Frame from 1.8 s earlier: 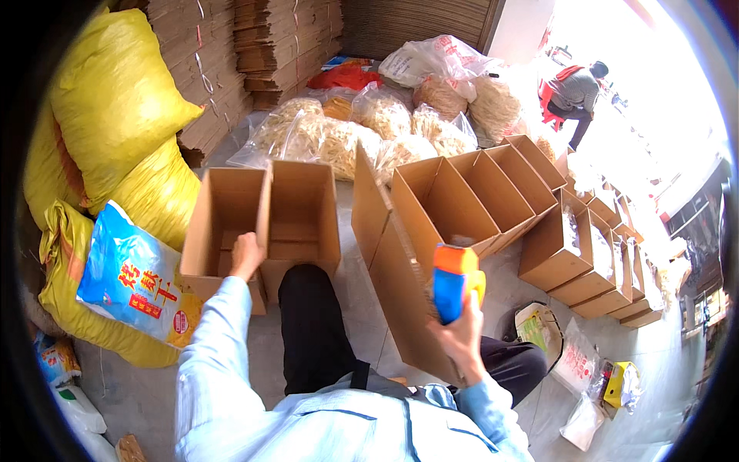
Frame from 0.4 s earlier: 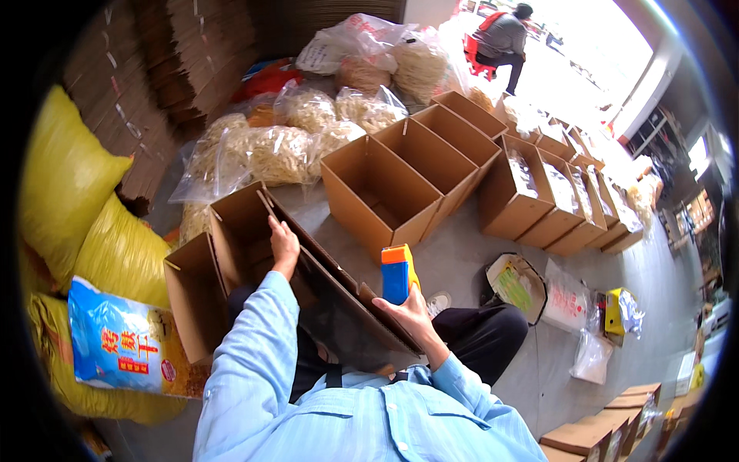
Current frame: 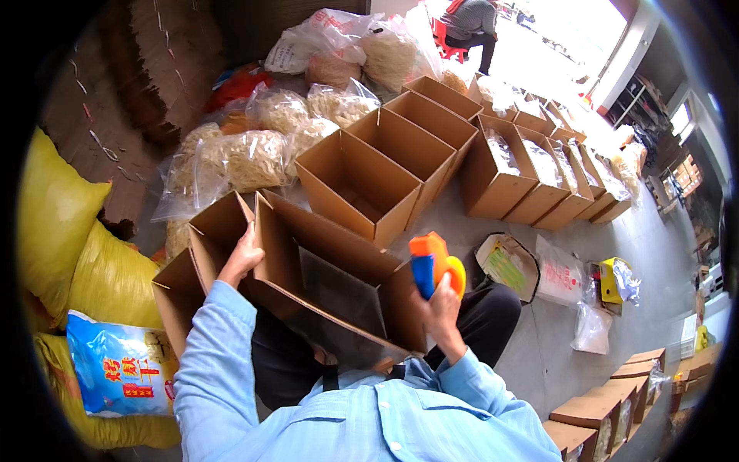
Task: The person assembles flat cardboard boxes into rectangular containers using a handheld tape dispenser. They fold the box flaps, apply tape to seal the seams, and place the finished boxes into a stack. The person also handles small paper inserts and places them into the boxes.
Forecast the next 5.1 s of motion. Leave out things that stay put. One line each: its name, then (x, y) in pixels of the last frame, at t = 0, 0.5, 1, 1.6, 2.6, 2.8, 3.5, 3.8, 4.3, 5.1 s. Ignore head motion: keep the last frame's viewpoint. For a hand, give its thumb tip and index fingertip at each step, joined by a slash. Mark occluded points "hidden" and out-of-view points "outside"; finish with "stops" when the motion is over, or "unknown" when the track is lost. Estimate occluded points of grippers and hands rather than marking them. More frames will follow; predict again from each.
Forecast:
blue and orange tape dispenser: (434, 266) (446, 249) (449, 323) (364, 290) (400, 272) (357, 249) (352, 275) (351, 271) (371, 297) (420, 335)
brown cardboard box: (335, 283) (346, 284) (364, 301) (367, 293) (367, 299) (370, 307) (371, 303) (372, 303) (376, 313) (371, 305)
left hand: (258, 253)/(254, 222) (265, 268)/(268, 238) (302, 273)/(318, 244) (313, 321)/(317, 291) (320, 248)/(319, 243) (323, 249)/(324, 242) (325, 240)/(332, 253) (324, 233)/(321, 240) (321, 264)/(319, 263) (326, 242)/(320, 261)
right hand: (410, 287)/(436, 275) (425, 269)/(451, 264) (431, 337)/(446, 319) (360, 308)/(366, 292) (398, 277)/(395, 279) (368, 255)/(358, 255) (361, 274)/(359, 282) (359, 275)/(363, 281) (376, 301)/(382, 306) (426, 337)/(429, 335)

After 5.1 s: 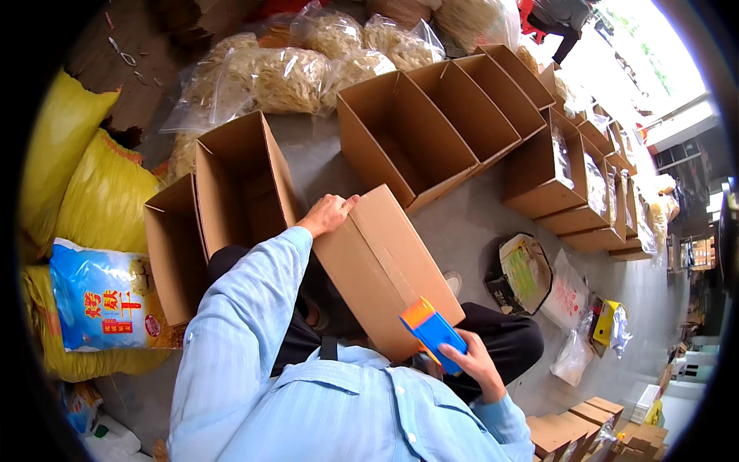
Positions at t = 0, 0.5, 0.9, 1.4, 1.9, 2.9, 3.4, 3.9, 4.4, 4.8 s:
blue and orange tape dispenser: (433, 335) (465, 350) (501, 393) (410, 328) (476, 301) (660, 323) (603, 293) (583, 287) (585, 302) (606, 370)
brown cardboard box: (383, 271) (361, 226) (351, 215) (346, 202) (349, 204) (545, 171) (497, 205) stops
left hand: (358, 197)/(344, 213) (375, 228)/(373, 195) (372, 225)/(366, 189) (365, 212)/(359, 177) (313, 159)/(292, 131) (408, 329)/(363, 249) (426, 298)/(452, 254) (301, 240)/(301, 206) (258, 229)/(258, 220) (241, 221)/(243, 210)
right hand: (441, 343)/(440, 336) (416, 315)/(422, 315) (453, 349)/(456, 345) (374, 295)/(390, 297) (409, 272)/(403, 274) (622, 313)/(629, 303) (554, 253)/(558, 254) (547, 250)/(553, 247) (563, 261)/(568, 254) (539, 311)/(548, 309)

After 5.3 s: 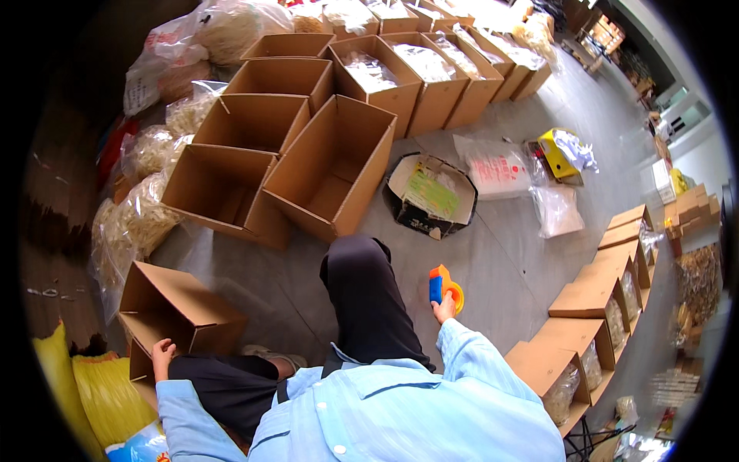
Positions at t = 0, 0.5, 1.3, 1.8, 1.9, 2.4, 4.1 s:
blue and orange tape dispenser: (445, 289) (462, 302) stops
black octagonal cardboard tray: (430, 194) (430, 194) (430, 190) (414, 242) (420, 247) stops
bunch of green and yellow leaflets: (432, 192) (432, 192) (432, 192) (432, 192) (411, 247) (410, 252) (241, 319)
left hand: (174, 345)/(170, 338) (170, 342)/(168, 337) (169, 358)/(169, 355) (170, 357)/(170, 354) (169, 357)/(169, 354) (165, 354)/(166, 352) (209, 335)/(222, 317)
right hand: (432, 302)/(447, 293) (446, 307)/(463, 306) (429, 239)/(430, 223) (418, 284)/(422, 276) (424, 280)/(432, 265) (423, 285)/(433, 271) (286, 311)/(290, 309)

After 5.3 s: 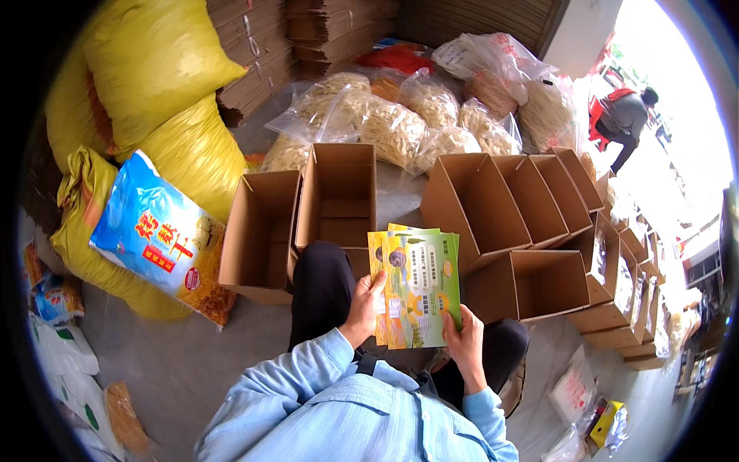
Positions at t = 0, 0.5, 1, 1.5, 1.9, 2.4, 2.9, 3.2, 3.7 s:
brown cardboard box: (338, 199) (338, 199) (338, 199) (337, 203) (327, 214) (330, 215) (331, 214) (331, 217) (328, 209)
bunch of green and yellow leaflets: (413, 288) (366, 239) (285, 218) (304, 204) (304, 211) (308, 195) (307, 194) (306, 200) (307, 207)
clear bag of pale dried strips: (446, 148) (446, 148) (446, 148) (446, 148) (446, 148) (446, 148) (444, 153) (432, 146) (400, 141)
left hand: (383, 272)/(395, 277) (328, 229)/(336, 224) (265, 218)/(271, 217) (296, 202)/(285, 193) (294, 213)/(290, 217) (294, 208)/(293, 213) (294, 206)/(293, 211) (295, 209)/(293, 213) (299, 205)/(295, 206)
right hand: (448, 314)/(446, 316) (397, 251)/(396, 249) (399, 217)/(410, 204) (370, 207)/(373, 190) (384, 179)/(385, 183) (421, 179)/(435, 181) (417, 169)/(420, 169) (428, 134)/(425, 134) (447, 90)/(444, 90)

